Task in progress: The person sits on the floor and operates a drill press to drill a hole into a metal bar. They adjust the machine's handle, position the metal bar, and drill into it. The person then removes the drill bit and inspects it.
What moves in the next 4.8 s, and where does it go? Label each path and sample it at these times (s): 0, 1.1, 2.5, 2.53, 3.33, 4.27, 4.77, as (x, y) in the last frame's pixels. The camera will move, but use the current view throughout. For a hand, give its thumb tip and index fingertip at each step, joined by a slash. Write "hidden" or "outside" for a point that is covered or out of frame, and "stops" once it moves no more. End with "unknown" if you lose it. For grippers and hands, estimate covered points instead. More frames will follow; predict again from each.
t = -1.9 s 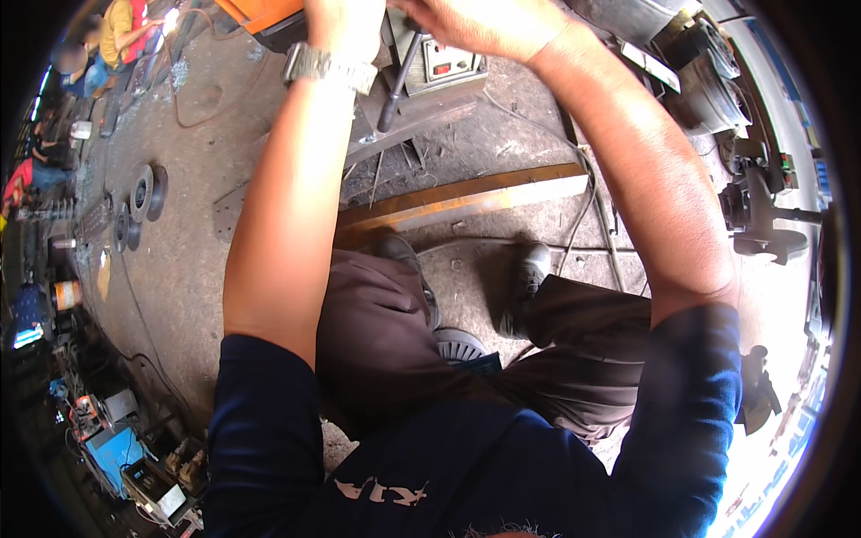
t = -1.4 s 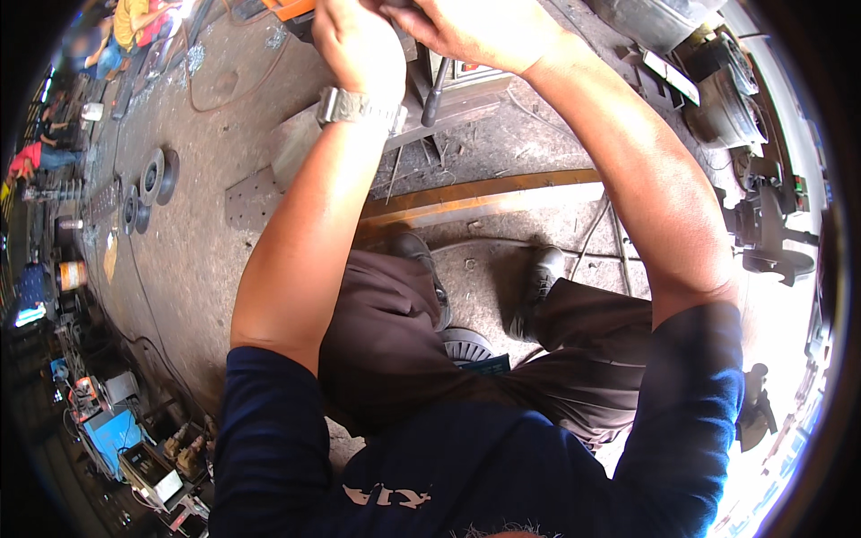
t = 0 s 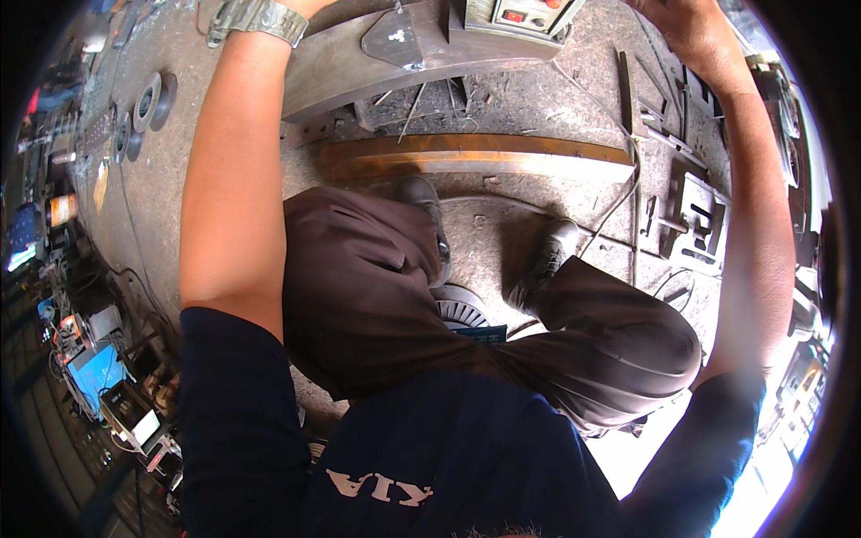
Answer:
orange and grey magnetic drill press: (509, 19) (510, 10) (508, 9) (494, 4) (491, 10) (504, 19) (502, 17)

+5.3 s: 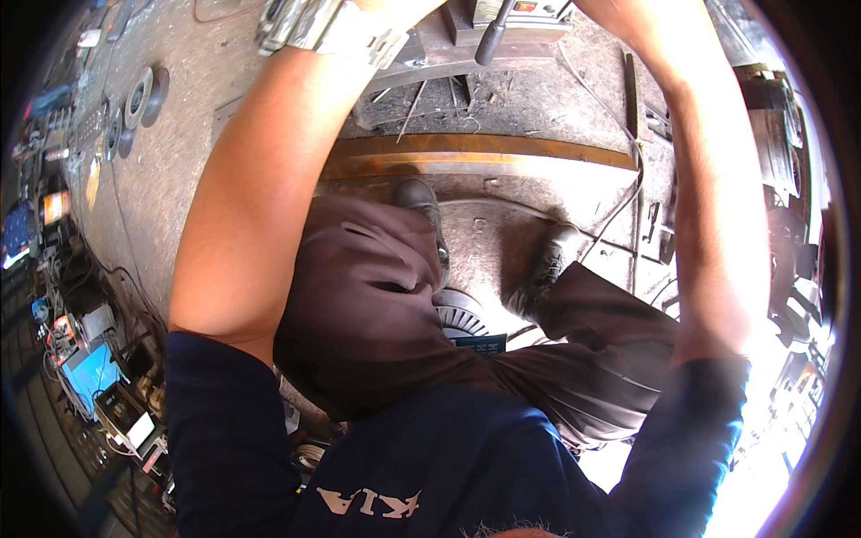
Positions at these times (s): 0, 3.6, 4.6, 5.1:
orange and grey magnetic drill press: (511, 13) (459, 26) (471, 23) (469, 27)
right hand: outside (484, 42)/(501, 34) (502, 45)/(519, 36) (501, 45)/(517, 39)

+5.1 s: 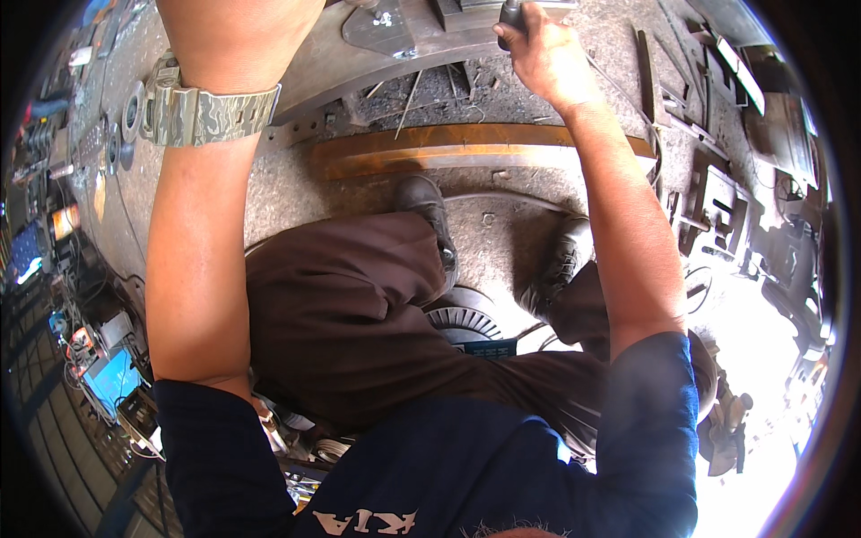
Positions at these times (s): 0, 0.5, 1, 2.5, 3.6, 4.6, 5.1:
drill feed handle with black knobs: (511, 16) (513, 17) (523, 18) (521, 15) (526, 17) (536, 19) (516, 10)

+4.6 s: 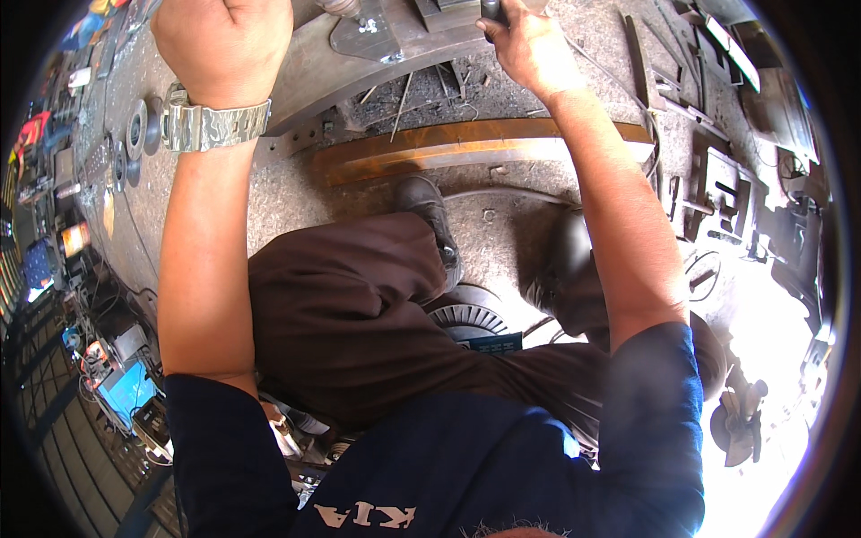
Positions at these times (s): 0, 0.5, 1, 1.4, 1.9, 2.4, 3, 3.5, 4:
orange and grey magnetic drill press: (455, 8) (452, 4) outside outside outside outside stops
drill feed handle with black knobs: (492, 11) (484, 6) (308, 4) outside outside outside outside outside outside
small angular steel plate: (366, 36) (366, 36) (366, 36) (366, 36) (367, 35) (378, 37) stops
right hand: (489, 24)/(507, 16) (471, 24)/(493, 24) (500, 19)/(502, 14) unknown

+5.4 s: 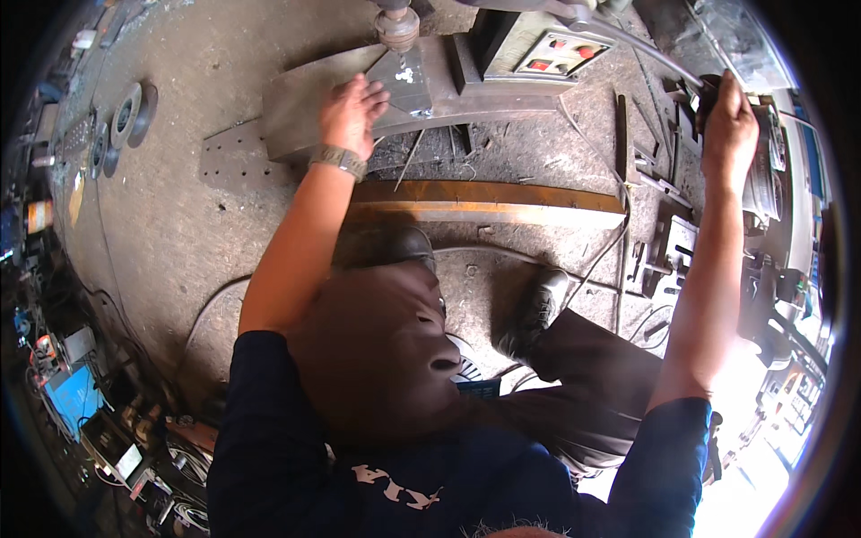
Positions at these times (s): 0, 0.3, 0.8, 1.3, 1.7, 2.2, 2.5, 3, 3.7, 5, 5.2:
orange and grey magnetic drill press: (504, 40) (494, 17) outside outside outside outside outside outside outside outside outside
drill feed handle with black knobs: (592, 22) (575, 14) (585, 23) (591, 18) (601, 23) (677, 54) (717, 74) (708, 63) (644, 33) (642, 21) (643, 20)
left hand: (368, 76)/(368, 77) (296, 12)/(303, 5) unknown
right hand: (728, 70)/(722, 76) (731, 73)/(719, 76) (735, 80)/(722, 77) (735, 46)/(720, 50) (739, 47)/(725, 51) (737, 57)/(724, 57) (608, 88)/(605, 75) (630, 73)/(624, 65) (594, 15)/(584, 2) (641, 8)/outside (638, 3)/outside

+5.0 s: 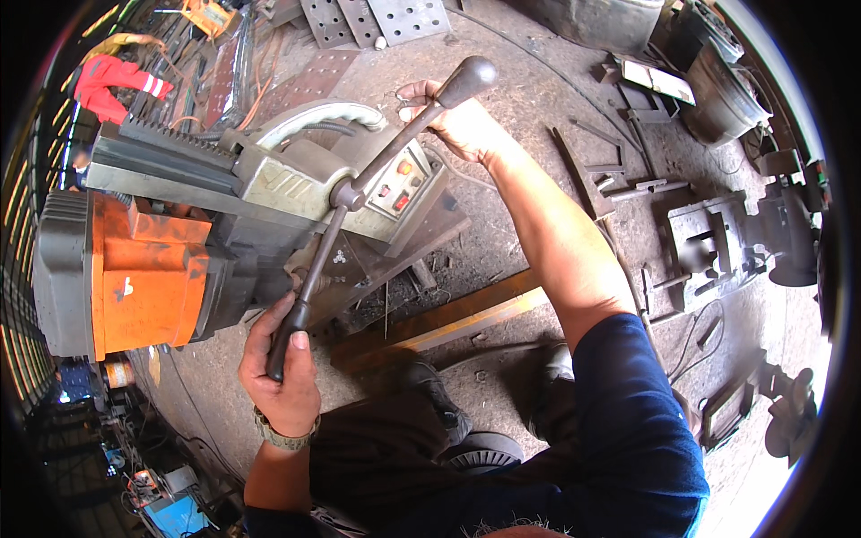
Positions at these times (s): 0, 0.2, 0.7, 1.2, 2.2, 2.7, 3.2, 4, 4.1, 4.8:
orange and grey magnetic drill press: (235, 222) (234, 224) (238, 219) (239, 216) (230, 230) (216, 241) (259, 256) (293, 248) stops
drill feed handle with black knobs: (347, 195) (345, 196) (350, 195) (353, 200) (338, 215) (304, 250) (317, 257) (364, 247) (364, 237) (349, 200)
left hand: (294, 333)/(283, 297) (294, 333)/(284, 297) (294, 331)/(286, 298) (296, 329)/(289, 300) (299, 337)/(290, 308) (298, 353)/(288, 324) (362, 343)/(353, 340) (416, 292)/(411, 286) (418, 285)/(415, 279) (454, 311)/(429, 295)
right hand: (404, 107)/(401, 96) (397, 107)/(399, 101) (393, 102)/(396, 96) (394, 97)/(396, 85) (413, 123)/(417, 98) (390, 222)/(367, 151) (472, 327)/(468, 290) (509, 433)/(524, 407) (504, 434)/(519, 412) (486, 434)/(497, 426)

